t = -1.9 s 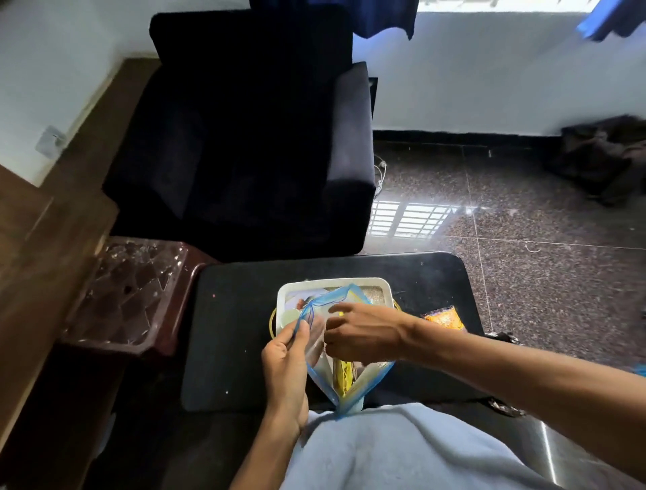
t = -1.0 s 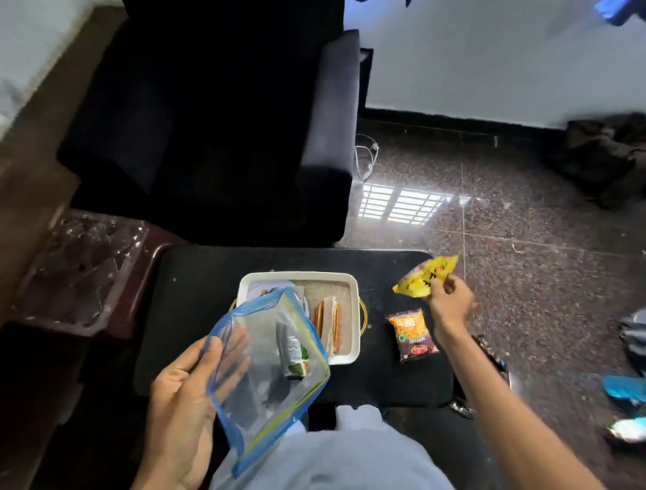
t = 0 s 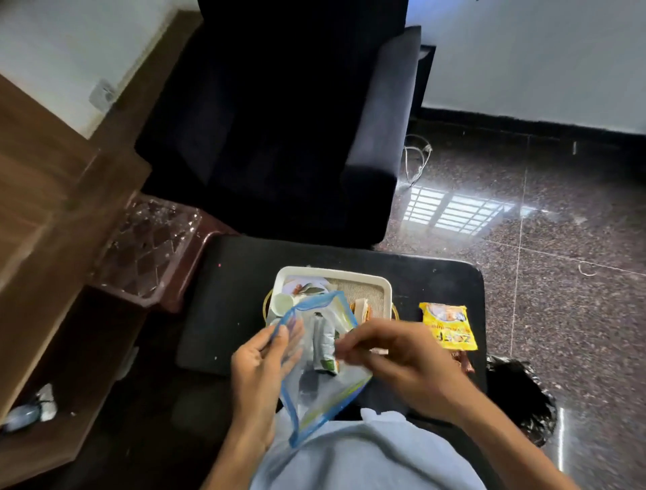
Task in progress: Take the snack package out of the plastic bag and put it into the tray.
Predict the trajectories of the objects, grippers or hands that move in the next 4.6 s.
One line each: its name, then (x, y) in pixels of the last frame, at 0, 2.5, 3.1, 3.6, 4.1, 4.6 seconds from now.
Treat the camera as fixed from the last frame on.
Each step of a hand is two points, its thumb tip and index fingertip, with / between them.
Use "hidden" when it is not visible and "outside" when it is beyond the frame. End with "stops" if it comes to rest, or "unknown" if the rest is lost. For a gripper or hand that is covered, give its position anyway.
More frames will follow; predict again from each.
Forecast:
clear zip bag with blue seal: (321, 364) (324, 390) (318, 365) (329, 331) (327, 357) (478, 442)
green snack packet: (325, 346) (421, 320) (425, 315) stops
left hand: (285, 328)/(297, 317) (283, 362)/(285, 352) (302, 319)/(318, 318) (253, 330)/(252, 306) (312, 369)/(321, 321) (471, 424)/(467, 403)
right hand: (351, 349)/(339, 343) (438, 308)/(438, 325) (332, 393)/(370, 308) (358, 321)/(368, 311) (317, 376)/(326, 354) (486, 451)/(497, 419)

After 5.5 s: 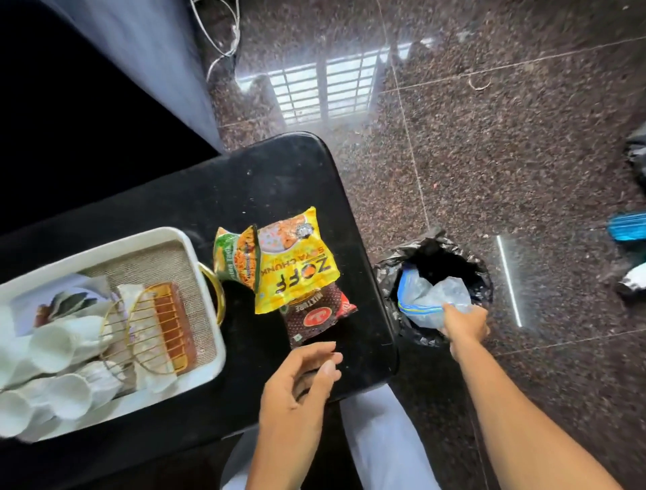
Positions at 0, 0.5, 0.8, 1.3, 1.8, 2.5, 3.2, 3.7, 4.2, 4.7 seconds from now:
clear zip bag with blue seal: (434, 300) (405, 304) (365, 311) hidden hidden hidden hidden hidden hidden hidden
yellow Zoff soya chunks packet: (294, 261) (294, 261) (294, 261) (294, 261) (294, 261) (294, 261) (294, 261) (302, 257) (294, 249) (141, 223)
green snack packet: (236, 258) (236, 258) (246, 260) (230, 253) (80, 245) outside outside stops
left hand: (330, 364)/(337, 350) (199, 248)/(210, 206) (229, 277)/(252, 233) (215, 257)/(229, 220) outside outside outside (210, 265)/(219, 248) (235, 266)/(245, 253) (62, 234)/(53, 186)
right hand: (443, 305)/(459, 310) (340, 279)/(337, 265) (278, 288)/(268, 277) (216, 279)/(255, 235) (85, 264)/(101, 245) outside outside/(7, 244) (294, 271)/(317, 245) (283, 248)/(294, 224) (24, 212)/(1, 160)

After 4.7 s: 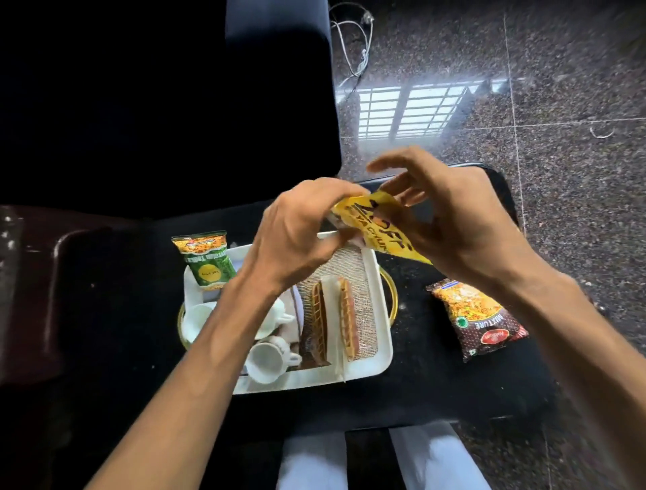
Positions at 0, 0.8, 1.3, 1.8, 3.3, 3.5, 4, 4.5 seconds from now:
yellow Zoff soya chunks packet: (382, 226) (288, 242) (285, 245) (273, 244) stops
maroon and orange mixture packet: (476, 316) (476, 316) (476, 316) (485, 310) (350, 225) (346, 230) (341, 237) (342, 244)
left hand: (359, 229)/(359, 189) (246, 255)/(236, 243) (246, 258)/(239, 246) (461, 295)/(464, 281) (343, 235)/(331, 220) (319, 234)/(316, 227) (311, 242)/(307, 234) (306, 251)/(305, 240)
right hand: (378, 211)/(375, 168) (285, 251)/(302, 240) (314, 245)/(329, 230) (490, 330)/(518, 306) (353, 236)/(368, 215) (350, 235)/(360, 223) (347, 239)/(362, 221) (355, 246)/(375, 222)

